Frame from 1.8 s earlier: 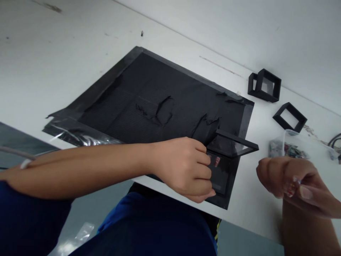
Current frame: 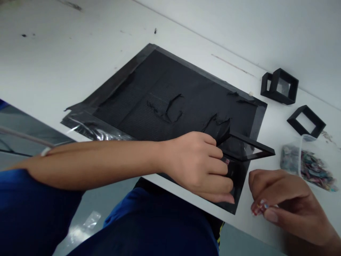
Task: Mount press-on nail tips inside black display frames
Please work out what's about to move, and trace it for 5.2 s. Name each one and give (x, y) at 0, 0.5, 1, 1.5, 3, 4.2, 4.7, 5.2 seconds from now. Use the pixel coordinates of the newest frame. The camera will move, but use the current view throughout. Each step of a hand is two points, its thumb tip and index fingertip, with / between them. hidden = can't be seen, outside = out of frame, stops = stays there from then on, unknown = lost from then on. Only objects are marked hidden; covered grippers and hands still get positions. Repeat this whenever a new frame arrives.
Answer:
pink glittery nail tip: (259, 207) (237, 205) (232, 205) (237, 192) (228, 162) (235, 166) (234, 167) (239, 161)
left hand: (233, 204)/(221, 181) (230, 217)/(241, 192) (232, 211)/(238, 192) (238, 205)/(242, 185) outside/(200, 191) (222, 242)/(204, 188) (230, 239)/(201, 189) (224, 246)/(200, 187)
right hand: (261, 215)/(254, 214) (241, 208)/(237, 212) (239, 207)/(234, 210) (244, 195)/(239, 200) (240, 172)/(232, 159) (235, 174)/(242, 181) (239, 173)/(242, 169) (242, 169)/(244, 166)

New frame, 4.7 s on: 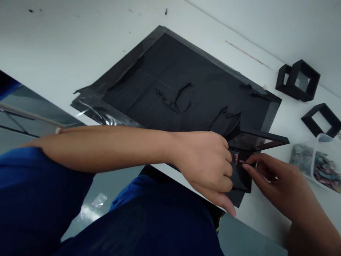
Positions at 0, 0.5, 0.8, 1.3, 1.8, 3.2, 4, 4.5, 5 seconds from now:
pink glittery nail tip: (242, 162) (248, 157) (250, 153) hidden hidden (241, 157) stops
left hand: (238, 230)/(209, 180) (231, 236)/(207, 178) (235, 220)/(210, 179) (235, 216)/(210, 180) (233, 215)/(211, 179) (228, 203)/(219, 179) (229, 192)/(215, 174) (231, 194)/(217, 175) (233, 200)/(219, 175)
right hand: (247, 168)/(249, 164) (249, 164)/(251, 162) (248, 162)/(256, 155) (245, 164)/(247, 165) (246, 163)/(251, 163) unknown

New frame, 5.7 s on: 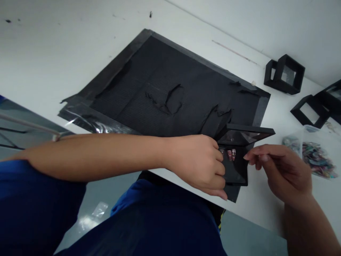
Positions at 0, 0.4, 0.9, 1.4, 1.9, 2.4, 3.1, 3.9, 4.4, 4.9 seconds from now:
pink patterned nail tip: (248, 157) (256, 157) (244, 150) (237, 153) (240, 154) (243, 155) (241, 153) (241, 156) stops
left hand: (227, 200)/(211, 177) (227, 201)/(210, 178) (227, 197)/(208, 176) (226, 192)/(208, 175) (228, 190)/(208, 174) (230, 188)/(205, 173) (228, 196)/(207, 174) (230, 202)/(206, 175) (234, 202)/(209, 178) (236, 204)/(208, 177)
right hand: (258, 158)/(253, 154) (255, 161)/(254, 156) (249, 158)/(245, 150) (248, 159)/(244, 148) (247, 161)/(240, 156) (245, 162)/(249, 156) (245, 157)/(248, 160) (246, 163)/(245, 159) (244, 158)/(247, 159) (251, 156)/(256, 165)

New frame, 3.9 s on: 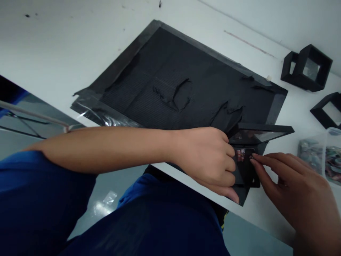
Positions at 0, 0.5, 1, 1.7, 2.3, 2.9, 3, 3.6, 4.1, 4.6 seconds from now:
pink patterned nail tip: (251, 157) (250, 156) (248, 157) (247, 155) (248, 153) (246, 155) (246, 153) (250, 153) (247, 152) (246, 152)
left hand: (239, 206)/(213, 175) (243, 207)/(216, 178) (246, 210)/(215, 177) (255, 241)/(217, 176) (245, 197)/(218, 168) (245, 203)/(218, 170) (244, 204)/(218, 170) (242, 206)/(219, 173) (242, 209)/(217, 174) (244, 218)/(207, 181)
right hand: (257, 165)/(256, 160) (254, 160)/(257, 161) (263, 159)/(268, 168) (256, 166)/(253, 168) (274, 166)/(276, 157) (257, 163)/(247, 158) (256, 162)/(246, 158) (260, 157)/(255, 143) (255, 157)/(252, 150) (250, 161)/(247, 151)

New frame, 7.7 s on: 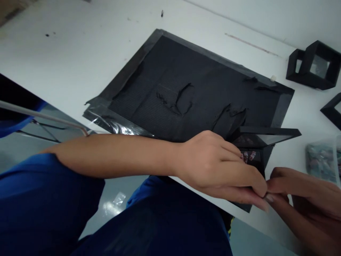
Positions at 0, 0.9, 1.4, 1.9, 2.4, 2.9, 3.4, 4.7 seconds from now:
small pale pink nail tip: hidden hidden (276, 208) (279, 171) (257, 161) (255, 160) stops
left hand: (259, 205)/(258, 190) (274, 215)/(258, 201) (274, 227)/(262, 212) outside/(251, 235) (248, 247)/(224, 205) (241, 236)/(233, 203) (245, 220)/(221, 192) (244, 207)/(220, 191)
right hand: (266, 189)/(264, 194) (267, 199)/(260, 202) (275, 209)/(280, 206) (276, 175)/(279, 174) (260, 164)/(260, 160) (258, 158)/(260, 156) (257, 160)/(255, 154) (257, 165)/(259, 153)

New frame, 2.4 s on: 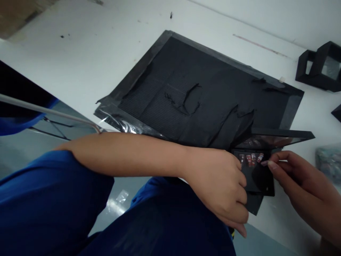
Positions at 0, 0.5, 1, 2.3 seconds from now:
left hand: (259, 250)/(233, 207) (252, 239)/(241, 204) (256, 222)/(230, 193) (255, 209)/(228, 192)
right hand: (268, 166)/(267, 162) (266, 161)/(267, 158) (265, 162)/(262, 156) (266, 167)/(267, 155)

